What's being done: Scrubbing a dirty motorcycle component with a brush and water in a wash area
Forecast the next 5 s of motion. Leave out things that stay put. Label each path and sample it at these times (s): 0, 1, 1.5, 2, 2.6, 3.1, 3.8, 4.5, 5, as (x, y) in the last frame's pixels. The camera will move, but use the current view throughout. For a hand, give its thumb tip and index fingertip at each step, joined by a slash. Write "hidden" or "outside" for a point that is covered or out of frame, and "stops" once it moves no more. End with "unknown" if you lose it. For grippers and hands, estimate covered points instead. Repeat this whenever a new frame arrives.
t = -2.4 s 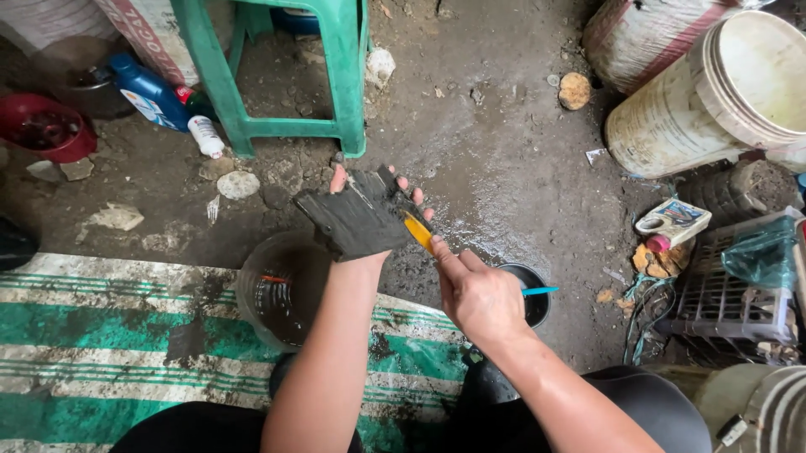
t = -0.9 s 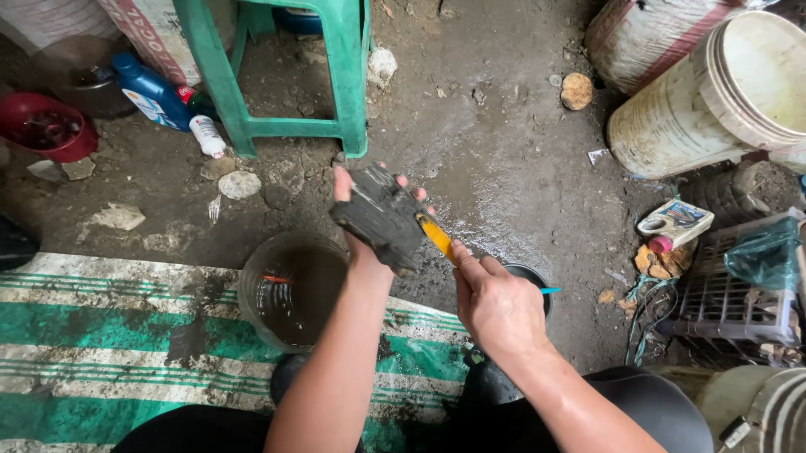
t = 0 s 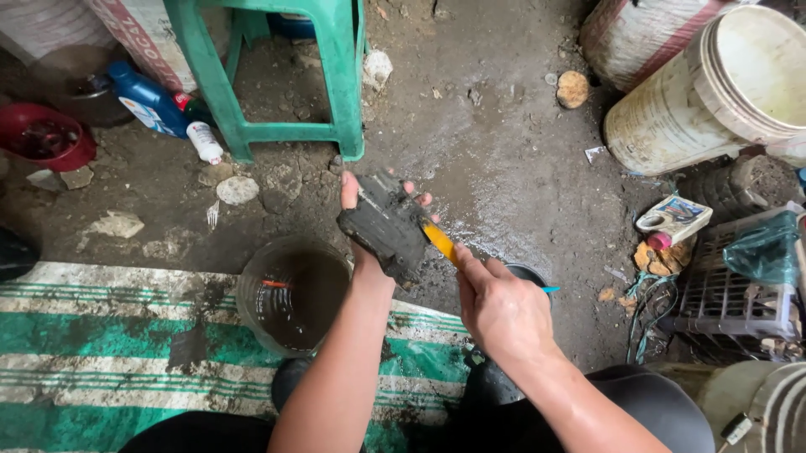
grimy motorcycle cover plate: (387, 225) (383, 223) (379, 222) (421, 228) (400, 202) (410, 207) (405, 216) (404, 212) (317, 230)
yellow-handled brush: (442, 243) (442, 234) (440, 230) (479, 242) (498, 190) (442, 207) (482, 169) (433, 204) (453, 204)
left hand: (348, 171)/(393, 170) (354, 172)/(399, 175) (358, 175)/(400, 180) (429, 184)/(391, 169) (410, 177)/(372, 149) (418, 176)/(376, 155) (401, 182)/(362, 169) (401, 181)/(362, 168) (331, 212)/(318, 157)
right hand: (463, 278)/(455, 251) (467, 265)/(451, 240) (464, 264)/(453, 238) (502, 266)/(495, 267) (493, 234)/(510, 200) (446, 249)/(442, 214) (467, 228)/(481, 190) (443, 255)/(431, 219) (476, 259)/(469, 217)

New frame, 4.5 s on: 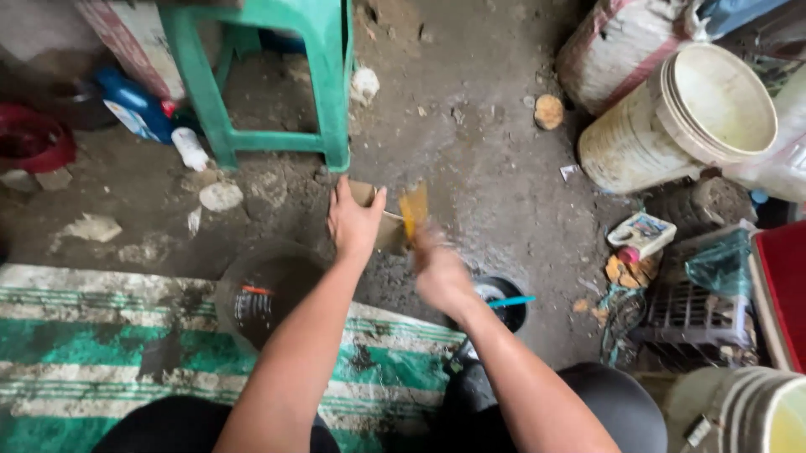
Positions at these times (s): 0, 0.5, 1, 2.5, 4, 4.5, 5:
grimy motorcycle cover plate: (385, 220) (299, 234) (289, 312) hidden (309, 326) (293, 319) (299, 321)
yellow-handled brush: (413, 211) (430, 209) (421, 218) (383, 239) (429, 239) (419, 246) (427, 247)
left hand: (383, 190)/(345, 177) (313, 216)/(302, 164) (276, 301)/(306, 266) (292, 285)/(288, 287) (293, 338)/(327, 308) (304, 297)/(305, 288) (323, 296)/(295, 285)
right hand: (422, 261)/(411, 226) (452, 261)/(445, 222) (445, 269)/(437, 236) (434, 260)/(419, 249) (452, 255)/(450, 247) stops

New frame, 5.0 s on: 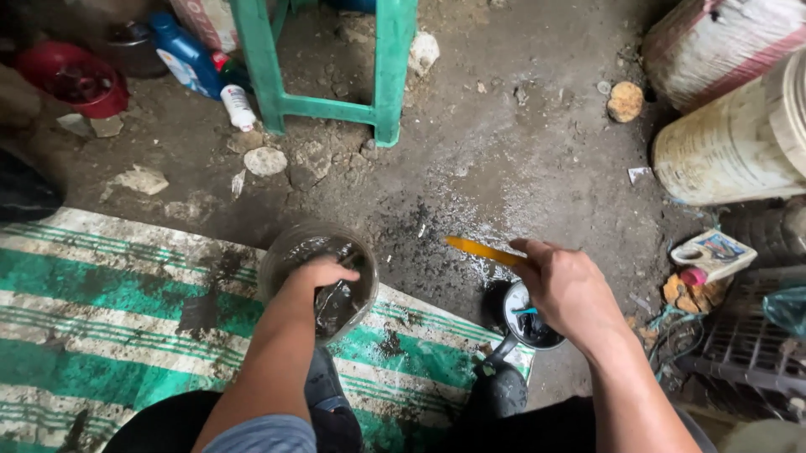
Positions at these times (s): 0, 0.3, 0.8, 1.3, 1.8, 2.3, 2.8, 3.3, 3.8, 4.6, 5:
grimy motorcycle cover plate: (335, 299) (338, 298) (334, 288) (340, 291) (343, 297) (338, 297) (316, 247) (390, 202) (400, 197) (420, 193) (433, 204)
yellow-handled brush: (486, 252) (489, 253) (498, 258) (488, 264) (484, 270) (505, 249) (523, 245) (504, 251) (465, 269) (451, 277) (446, 281)
left hand: (362, 279)/(333, 262) (359, 293)/(343, 255) (332, 245)/(327, 249) (339, 252)/(325, 246) (323, 296)/(348, 264) (355, 293)/(349, 252) (300, 186)/(290, 200) (323, 170)/(390, 141) (358, 179)/(397, 138) (386, 165)/(424, 134) (395, 166)/(446, 148)
right hand: (515, 266)/(508, 249) (522, 268)/(514, 252) (538, 273)/(528, 255) (523, 277)/(515, 261) (518, 279)/(513, 267) (539, 270)/(529, 254) (567, 274)/(550, 252) (542, 296)/(533, 279) (502, 314)/(483, 274) (487, 317)/(476, 285) (485, 317)/(471, 291)

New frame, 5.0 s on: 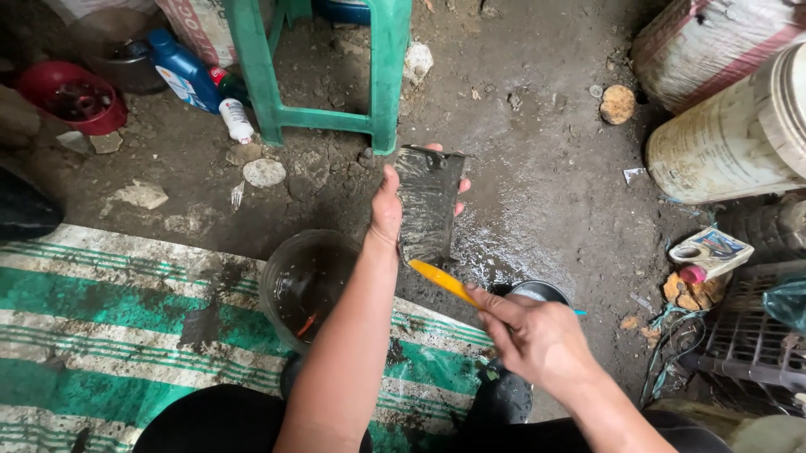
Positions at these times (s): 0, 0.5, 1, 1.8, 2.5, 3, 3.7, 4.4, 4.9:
grimy motorcycle cover plate: (428, 205) (431, 204) (421, 201) (419, 197) (422, 203) (438, 214) (455, 224) (400, 216) (423, 215)
yellow-handled brush: (443, 281) (446, 282) (441, 281) (444, 273) (442, 261) (443, 236) (448, 225) (490, 195) (433, 230)
left hand: (390, 169)/(439, 150) (402, 177)/(450, 152) (390, 171)/(435, 144) (383, 178)/(425, 140) (360, 187)/(418, 147) (395, 170)/(449, 152) (420, 176)/(472, 164) (349, 177)/(401, 147) (379, 165)/(429, 148)
right hand: (484, 316)/(468, 290) (488, 316)/(472, 286) (479, 320)/(466, 290) (473, 311)/(465, 283) (465, 301)/(460, 272) (476, 283)/(463, 258) (482, 271)/(467, 247) (509, 236)/(506, 211) (468, 278)/(456, 251)

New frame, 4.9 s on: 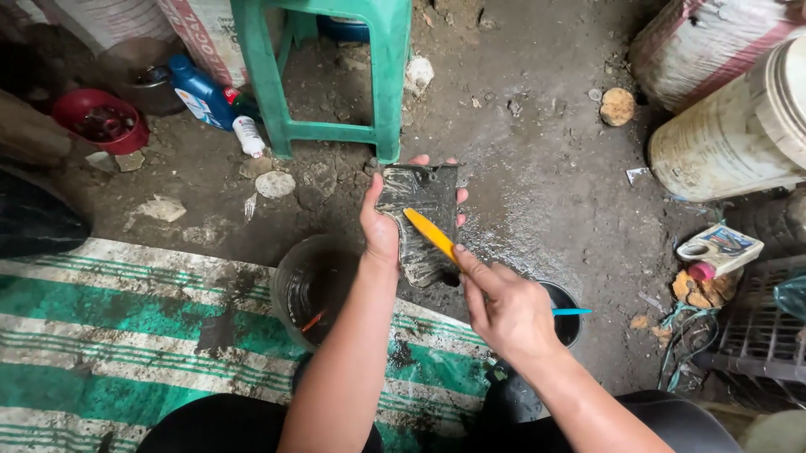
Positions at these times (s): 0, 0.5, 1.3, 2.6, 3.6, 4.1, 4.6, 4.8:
grimy motorcycle cover plate: (422, 220) (437, 222) (448, 232) (444, 237) (440, 235) (437, 231) (446, 240) (442, 236)
yellow-handled brush: (432, 234) (458, 221) (470, 209) (471, 228) (465, 227) (461, 226) (467, 214) (463, 223)
left hand: (378, 174)/(426, 157) (393, 177)/(430, 160) (433, 180)/(449, 169) (403, 182)/(452, 166) (408, 172)/(444, 166) (408, 164)/(448, 165) (416, 172)/(458, 173) (411, 174)/(456, 169)
right hand: (466, 279)/(454, 254) (488, 267)/(477, 238) (505, 258)/(484, 228) (501, 277)/(489, 247) (501, 276)/(484, 257) (501, 280)/(477, 257) (505, 267)/(480, 239) (501, 276)/(479, 250)

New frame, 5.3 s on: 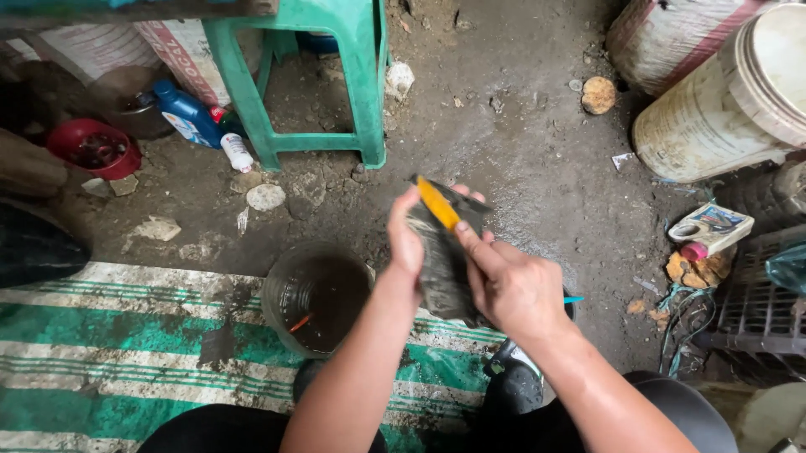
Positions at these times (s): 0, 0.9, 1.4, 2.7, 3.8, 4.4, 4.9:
grimy motorcycle cover plate: (446, 252) (428, 232) (438, 237) (446, 246) (416, 223) (419, 228) (427, 231)
yellow-handled brush: (440, 206) (440, 211) (456, 218) (452, 210) (501, 220) (494, 220) (478, 220)
left hand: (419, 188)/(471, 184) (392, 176)/(438, 182) (401, 177)/(445, 183) (413, 183)/(453, 191) (345, 171)/(436, 168) (363, 168)/(439, 168) (370, 175)/(439, 175)
right hand: (478, 250)/(454, 232) (484, 254)/(461, 234) (484, 254)/(473, 226) (482, 242)/(470, 220) (530, 256)/(519, 229) (526, 256)/(513, 232) (504, 256)/(494, 232)

